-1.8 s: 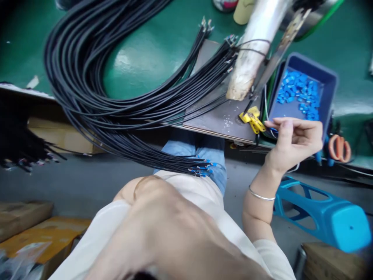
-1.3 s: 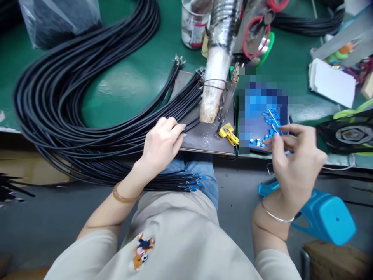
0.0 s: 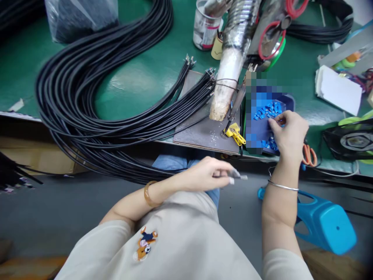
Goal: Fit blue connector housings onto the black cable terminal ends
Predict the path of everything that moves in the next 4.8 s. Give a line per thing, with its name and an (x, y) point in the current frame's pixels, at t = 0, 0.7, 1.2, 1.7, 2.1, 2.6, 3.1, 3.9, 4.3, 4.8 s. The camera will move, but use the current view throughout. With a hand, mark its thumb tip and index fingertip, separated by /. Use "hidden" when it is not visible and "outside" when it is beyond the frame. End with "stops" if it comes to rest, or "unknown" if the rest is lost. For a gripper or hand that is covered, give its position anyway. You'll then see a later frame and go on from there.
black cable with stripped end: (223, 174) (204, 149) (209, 156) (201, 153) (194, 151) (205, 148) (205, 151) (206, 151) (204, 153) (222, 156)
small blue connector: hidden (236, 139) (231, 146) (245, 143) (239, 144) (230, 140) (230, 141) (237, 142) (234, 142) (247, 139)
thin silver solder wire: hidden hidden (237, 123) (248, 128) (243, 131) (238, 129) (237, 128) (241, 131) (239, 128) (237, 129)
left hand: (232, 180)/(235, 178) (220, 146)/(212, 152) (225, 156)/(221, 161) (228, 196)/(224, 202) (210, 142)/(207, 148) (221, 148)/(216, 150) (219, 152)/(218, 155) (221, 150)/(221, 150) (217, 154)/(216, 156) (230, 159)/(221, 166)
right hand: (269, 122)/(273, 123) (238, 145)/(239, 145) (236, 144)/(239, 147) (253, 144)/(255, 145) (243, 147)/(246, 148) (234, 147)/(236, 147) (236, 144)/(239, 147) (244, 146)/(247, 150) (230, 151)/(231, 148) (249, 147)/(247, 148)

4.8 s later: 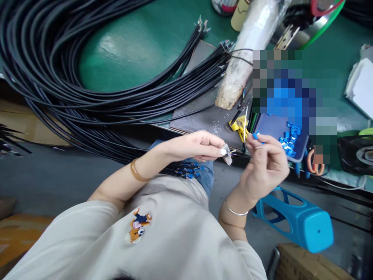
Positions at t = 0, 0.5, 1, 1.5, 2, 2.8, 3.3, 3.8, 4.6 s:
black cable with stripped end: (221, 152) (208, 145) (205, 146) (205, 143) (208, 138) (208, 139) (207, 148) (204, 142) (209, 132)
small blue connector: (255, 137) (248, 139) (231, 135) (231, 133) (232, 142) (228, 140) (224, 138) (230, 145) (231, 129)
thin silver solder wire: (245, 123) (253, 126) (246, 116) (246, 123) (243, 125) (245, 126) (242, 121) (239, 133) (233, 138)
left hand: (231, 158)/(219, 163) (222, 146)/(218, 151) (231, 150)/(221, 148) (227, 147)/(216, 148) (227, 141)/(218, 141) (222, 145)/(215, 140) (222, 151)/(215, 146) (222, 145)/(213, 144) (225, 130)/(220, 136)
right hand: (255, 147)/(253, 148) (249, 147)/(250, 146) (228, 145)/(232, 142) (223, 147)/(225, 144) (237, 151)/(238, 150) (230, 149)/(232, 148) (223, 147)/(224, 146) (230, 150)/(233, 148) (230, 140)/(232, 143)

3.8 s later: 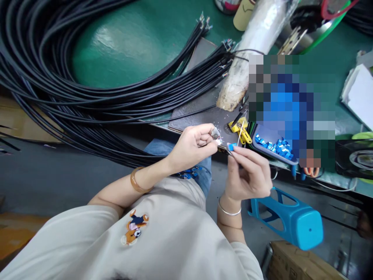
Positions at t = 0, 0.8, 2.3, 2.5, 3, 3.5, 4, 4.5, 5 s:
black cable with stripped end: (204, 144) (209, 134) (208, 135) (208, 135) (208, 136) (207, 138) (207, 139) (209, 133) (208, 135)
small blue connector: (230, 147) (231, 130) stops
thin silver solder wire: (240, 135) (233, 140) (233, 137) (232, 134) stops
left hand: (222, 147)/(213, 146) (225, 132)/(220, 138) (226, 133)/(223, 142) (227, 130)/(222, 141) (226, 129)/(221, 139) (225, 131)/(219, 141) (226, 135)/(220, 142) (226, 134)/(219, 134) (224, 134)/(220, 140)
right hand: (230, 152)/(233, 151) (230, 142)/(232, 146) (230, 140)/(232, 144) (229, 139)/(230, 143) (227, 138)/(229, 142) stops

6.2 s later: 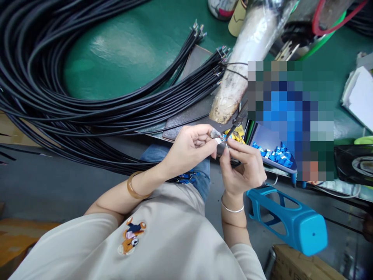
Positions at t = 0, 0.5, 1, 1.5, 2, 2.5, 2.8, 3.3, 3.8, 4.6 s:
black cable with stripped end: (203, 144) (203, 143) (202, 144) (203, 145) (204, 147) (205, 146) (205, 146) (205, 146) (204, 156) (199, 156)
small blue connector: (224, 139) (226, 137) (226, 140) (228, 141) (227, 140) (227, 140) (228, 141) (227, 141) (226, 155) (222, 157)
left hand: (221, 144)/(218, 149) (220, 144)/(218, 149) (217, 145)/(212, 149) (220, 142)/(213, 148) (218, 140)/(212, 148) (219, 140)/(212, 148) (219, 141)/(211, 149) (218, 143)/(209, 150) (220, 156)/(213, 161) (218, 156)/(210, 159)
right hand: (224, 148)/(227, 152) (224, 148)/(226, 152) (224, 150)/(226, 155) (225, 147)/(227, 151) (224, 147)/(226, 151) (224, 147)/(226, 150) (224, 147)/(227, 150) (224, 150)/(228, 156) (231, 151)/(237, 154) (241, 166)/(242, 159)

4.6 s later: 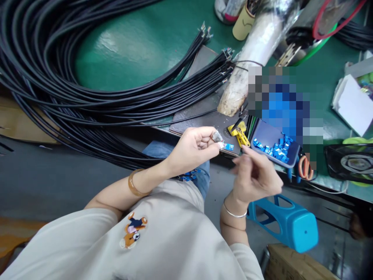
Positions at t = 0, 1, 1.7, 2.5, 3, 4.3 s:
black cable with stripped end: (206, 147) (212, 137) (213, 136) (212, 137) (210, 138) (206, 150)
small blue connector: (228, 147) (232, 137) (234, 134) (232, 136) (230, 137) (230, 150)
left hand: (225, 146)/(216, 149) (225, 137)/(217, 140) (227, 135)/(220, 140) (226, 135)/(219, 142) (224, 137)/(221, 142) (222, 151)/(214, 153)
right hand: (245, 156)/(248, 148) (230, 144)/(234, 145) (230, 142)/(233, 143) (229, 143)/(234, 143) (226, 143)/(230, 145) (235, 146)/(238, 148)

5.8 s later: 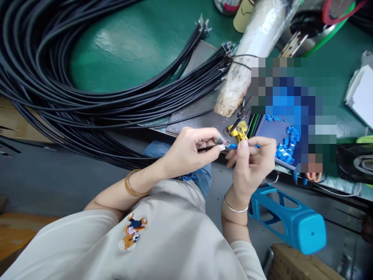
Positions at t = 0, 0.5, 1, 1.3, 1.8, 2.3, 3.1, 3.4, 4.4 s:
black cable with stripped end: (206, 149) (201, 151) (201, 152) (201, 152) (203, 156) (203, 153) (206, 151) (206, 152) (208, 134)
small blue connector: (232, 146) (231, 148) (228, 149) (230, 150) (230, 155) (230, 153) (226, 155) (225, 156) (231, 136)
thin silver solder wire: (245, 131) (237, 134) (234, 138) (236, 134) (236, 135) (241, 135) (242, 143) (242, 141) hidden
left hand: (221, 149)/(218, 152) (222, 152)/(214, 154) (226, 158)/(218, 155) (222, 153)/(217, 155) (222, 157)/(222, 150) (223, 153)/(219, 154) (224, 163)/(218, 156) (225, 162)/(215, 156) (227, 137)/(222, 134)
right hand: (238, 144)/(242, 146) (235, 148)/(241, 150) (231, 147)/(236, 149) (234, 149)/(239, 151) (236, 149)/(241, 152) (235, 148)/(240, 151) (224, 158)/(224, 157) (224, 158)/(222, 158) (230, 143)/(234, 144)

